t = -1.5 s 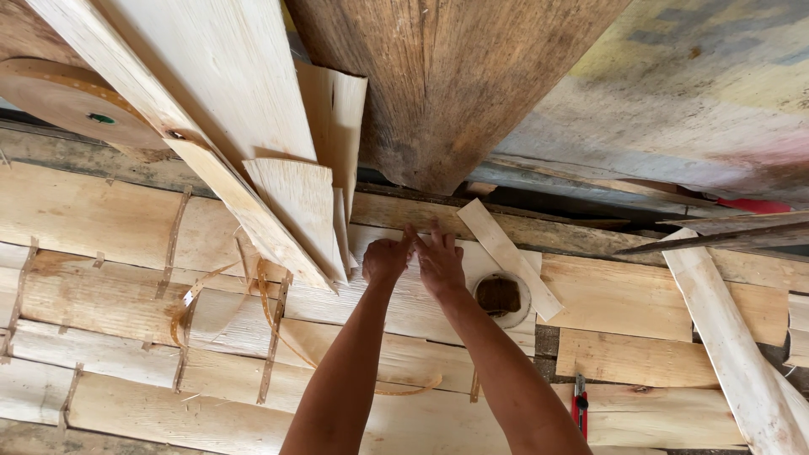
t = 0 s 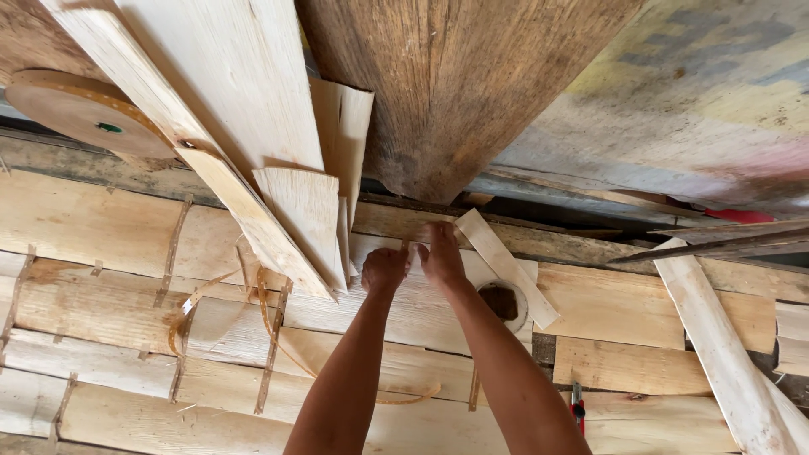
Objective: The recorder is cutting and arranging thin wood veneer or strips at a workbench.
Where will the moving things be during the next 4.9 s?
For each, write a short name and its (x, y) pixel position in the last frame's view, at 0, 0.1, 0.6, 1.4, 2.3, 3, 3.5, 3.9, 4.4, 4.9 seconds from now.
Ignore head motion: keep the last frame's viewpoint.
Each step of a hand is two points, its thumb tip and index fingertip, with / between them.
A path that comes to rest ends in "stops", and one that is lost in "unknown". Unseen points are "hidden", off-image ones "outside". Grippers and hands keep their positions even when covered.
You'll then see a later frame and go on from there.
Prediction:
small white bowl with dark sponge: (501, 305) (501, 305) (501, 305) (501, 305) (501, 305) (501, 305) (501, 305) (501, 305) (512, 309) (489, 367)
small piece of brown paper tape: hidden hidden hidden hidden (381, 238) (383, 240) (383, 232) (422, 281) (459, 316) (449, 322)
left hand: (408, 243)/(408, 266) (409, 246)/(406, 267) (409, 243)/(404, 266) (409, 261)/(410, 269) (389, 258)/(379, 228) (389, 261)/(379, 228) (407, 256)/(382, 229) (438, 310)/(427, 275) (472, 334)/(458, 310) (464, 336)/(444, 321)
right hand: (417, 247)/(424, 222) (409, 240)/(427, 224) (404, 244)/(425, 234) (400, 242)/(426, 225) (395, 238)/(418, 232) (391, 237)/(419, 232) (408, 254)/(418, 237) (492, 304)/(490, 289) (550, 311)/(552, 299) (516, 365)/(515, 349)

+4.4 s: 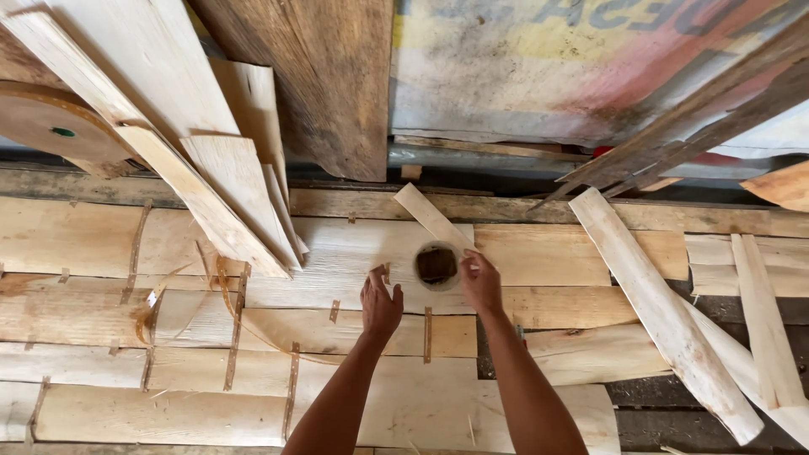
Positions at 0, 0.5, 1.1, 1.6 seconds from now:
small white bowl with dark sponge: (437, 265) (416, 314) (409, 334) (409, 334)
short narrow pale veneer strip: (437, 225) (437, 225) (438, 232) (396, 248)
left hand: (398, 286)/(384, 267) (386, 285)/(369, 275) (387, 280)/(373, 268) (404, 273)/(396, 265)
right hand: (463, 259)/(466, 250) (438, 308)/(439, 295) (461, 272)/(473, 246) (424, 279)/(428, 263)

